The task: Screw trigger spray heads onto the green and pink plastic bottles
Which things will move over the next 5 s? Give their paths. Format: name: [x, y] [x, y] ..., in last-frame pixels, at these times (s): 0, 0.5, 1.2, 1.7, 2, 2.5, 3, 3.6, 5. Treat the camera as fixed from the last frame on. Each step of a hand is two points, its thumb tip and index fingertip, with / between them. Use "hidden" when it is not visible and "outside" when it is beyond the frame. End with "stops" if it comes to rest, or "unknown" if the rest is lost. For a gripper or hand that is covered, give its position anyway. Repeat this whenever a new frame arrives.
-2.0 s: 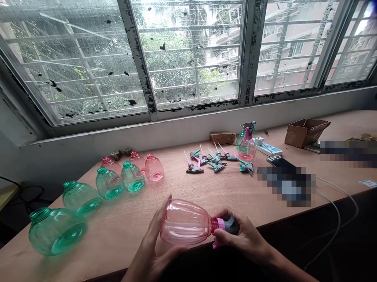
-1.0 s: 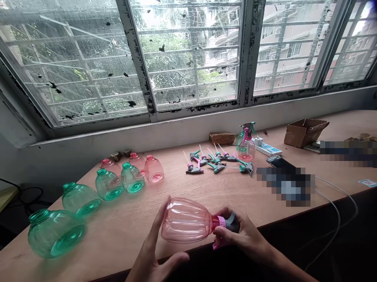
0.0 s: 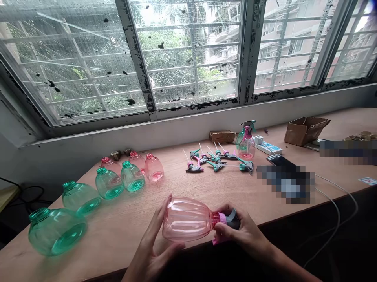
left hand: [178, 237]/[168, 201] [179, 238]/[168, 202] [181, 239]/[168, 201] [181, 238]/[167, 201] [181, 240]/[168, 202] [178, 241]/[167, 204] [180, 246]/[167, 203] [183, 246]/[168, 203] [179, 241]/[168, 204]

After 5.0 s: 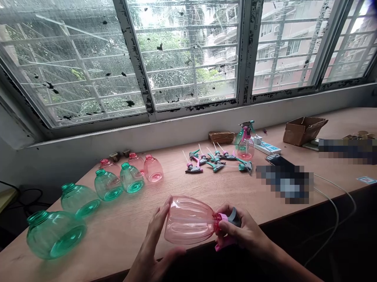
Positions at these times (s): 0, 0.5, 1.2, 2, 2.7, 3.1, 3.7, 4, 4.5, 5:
pink plastic bottle: [189, 220] [187, 222] [188, 224] [189, 227] [192, 228] [185, 237] [186, 237] [180, 214] [225, 134] [226, 140]
pink and grey trigger spray head: [232, 219] [229, 222] [229, 223] [231, 223] [230, 222] [230, 234] [230, 224] [213, 190] [224, 117] [226, 122]
left hand: [179, 243]/[167, 206] [181, 247]/[168, 204] [179, 249]/[164, 204] [184, 263]/[167, 206] [180, 249]/[170, 211] [175, 262]/[168, 208] [181, 269]/[161, 221] [176, 244]/[157, 208] [181, 239]/[169, 202] [177, 235]/[169, 201]
right hand: [218, 225]/[216, 221] [217, 228]/[216, 223] [217, 228]/[216, 223] [219, 229]/[218, 223] [220, 224]/[217, 222] [216, 248]/[215, 233] [222, 229]/[211, 221] [222, 187]/[214, 193] [220, 113]/[222, 116] unknown

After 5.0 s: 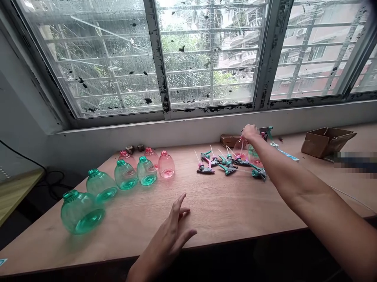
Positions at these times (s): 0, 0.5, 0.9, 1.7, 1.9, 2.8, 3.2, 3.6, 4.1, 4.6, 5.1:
pink and grey trigger spray head: [244, 124] [246, 130] [247, 134] stops
pink plastic bottle: [166, 165] [166, 165] [169, 164] [189, 196] [191, 200] [194, 200] [204, 205] [202, 205] [201, 210] stops
pink and grey trigger spray head: [242, 162] [242, 162] [244, 163] [267, 192] [283, 197] [278, 200] [238, 205] [236, 202] [241, 209] stops
left hand: [192, 227]/[185, 195] [190, 223]/[187, 195] [177, 157]/[168, 143] [194, 210]/[179, 189] [191, 212]/[184, 191] [189, 215]/[186, 191] [199, 226]/[180, 189] [191, 212]/[185, 190] [194, 221]/[187, 193] [203, 228]/[185, 188] [200, 222]/[183, 188]

